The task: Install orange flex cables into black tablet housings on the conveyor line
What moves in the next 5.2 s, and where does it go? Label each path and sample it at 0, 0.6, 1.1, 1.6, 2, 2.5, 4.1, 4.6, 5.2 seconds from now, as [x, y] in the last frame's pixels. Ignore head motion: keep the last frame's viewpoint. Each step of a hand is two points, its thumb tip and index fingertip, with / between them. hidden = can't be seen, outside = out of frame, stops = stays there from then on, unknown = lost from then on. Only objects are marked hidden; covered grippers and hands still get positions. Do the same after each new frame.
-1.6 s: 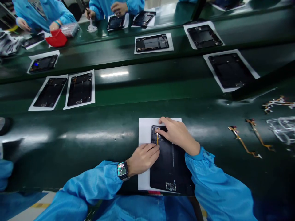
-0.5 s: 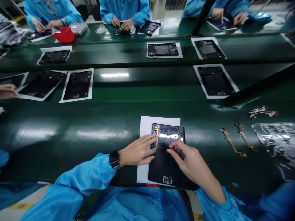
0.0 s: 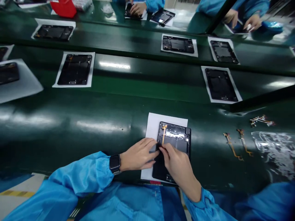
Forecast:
black tablet housing on white sheet: [173, 152] [173, 152] [173, 152] [173, 152] [173, 152] [169, 152] [127, 75] stops
black tablet housing on white sheet: [221, 85] [221, 85] [221, 85] [221, 85] [221, 85] [221, 85] [188, 79] [185, 94] [171, 149]
orange flex cable: [163, 136] [166, 137] [167, 138] [165, 134] [165, 131] [157, 132] [119, 68] stops
orange flex cable: [232, 147] [232, 147] [232, 147] [232, 147] [232, 147] [232, 147] [252, 134] [246, 143] [233, 162]
left hand: [155, 161]/[159, 152] [155, 160]/[158, 152] [155, 159]/[157, 152] [154, 159]/[158, 152] [155, 159]/[157, 153] [166, 126]/[166, 119] [189, 99]/[190, 94] [182, 112]/[186, 110] [174, 184]/[169, 169]
right hand: [163, 147]/[162, 151] [164, 152]/[162, 149] [161, 149]/[161, 150] [163, 147]/[164, 151] [158, 146]/[160, 149] [205, 139]/[196, 142] [259, 133]/[251, 130] unknown

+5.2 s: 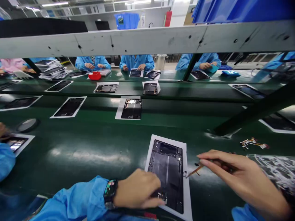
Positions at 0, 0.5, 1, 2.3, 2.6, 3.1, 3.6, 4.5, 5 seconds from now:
orange flex cable: [196, 170] [161, 151] [155, 148] [156, 151] [158, 150] stops
left hand: [163, 207]/[159, 190] [153, 160]/[159, 153] [149, 156]/[151, 158] [153, 159]/[155, 157] [154, 161]/[156, 160] [155, 162]/[156, 162] [155, 163]/[156, 163] [154, 164]/[155, 163] [154, 164]/[159, 160]
right hand: [202, 163]/[198, 159] [164, 143]/[163, 146] [158, 142]/[157, 143] [158, 143]/[160, 140] [159, 144]/[160, 140] [159, 144]/[161, 140] [159, 144]/[161, 140] [159, 143]/[161, 140] [169, 141]/[164, 140]

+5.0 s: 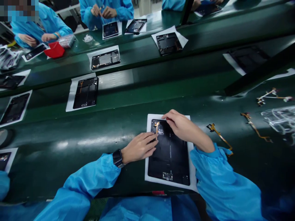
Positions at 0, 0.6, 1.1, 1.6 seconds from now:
left hand: [155, 148]/[159, 142] [153, 155]/[156, 147] [149, 149]/[153, 139] [151, 154]/[153, 138]
right hand: [168, 120]/[162, 120] [166, 145]/[163, 143] [154, 147]/[153, 146] [156, 150]/[154, 147]

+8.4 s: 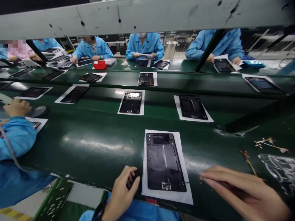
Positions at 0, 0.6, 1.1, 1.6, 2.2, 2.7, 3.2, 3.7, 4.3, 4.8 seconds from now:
left hand: [142, 180]/[142, 171] [145, 154]/[150, 149] [151, 153]/[153, 152] [150, 153]/[153, 151] [152, 155]/[155, 154] [152, 157]/[154, 155] [152, 158]/[154, 156] [153, 160]/[154, 156] [149, 166]/[154, 157] [145, 169]/[152, 161]

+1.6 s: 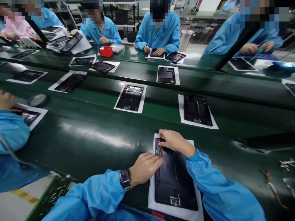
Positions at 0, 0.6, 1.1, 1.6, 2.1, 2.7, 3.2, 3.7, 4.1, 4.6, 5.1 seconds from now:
left hand: [160, 163]/[163, 161] [162, 166]/[165, 164] [161, 167]/[163, 165] [160, 167]/[163, 165] [162, 171]/[163, 165] [158, 177]/[163, 167] [153, 180]/[161, 172] stops
right hand: [160, 144]/[160, 139] [160, 142]/[163, 138] [160, 142]/[163, 138] [160, 142]/[163, 137] [161, 141]/[163, 137] [175, 160]/[175, 161] [167, 169]/[164, 170] [163, 168]/[161, 167] [163, 170]/[162, 168] [162, 169]/[160, 168] [161, 168]/[160, 167]

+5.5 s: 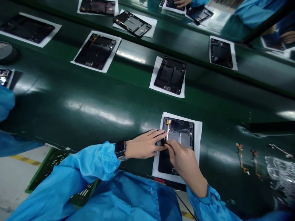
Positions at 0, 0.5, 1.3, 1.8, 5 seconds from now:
black tablet housing on white sheet: [177, 147] [177, 147] [187, 96] [199, 82] [199, 82]
black tablet housing on white sheet: [171, 76] [171, 76] [171, 76] [173, 69] [184, 141]
orange flex cable: [168, 131] [169, 132] [187, 85] [195, 71] [195, 71]
orange flex cable: [242, 158] [242, 158] [241, 155] [238, 160] [235, 184]
left hand: [157, 155]/[165, 148] [167, 145]/[172, 139] [204, 77]/[202, 74] [180, 74]/[180, 69] [168, 157]/[165, 155]
right hand: [169, 144]/[167, 146] [194, 141]/[190, 139] [242, 142]/[241, 144] [242, 143]/[237, 144] [267, 203]/[262, 191]

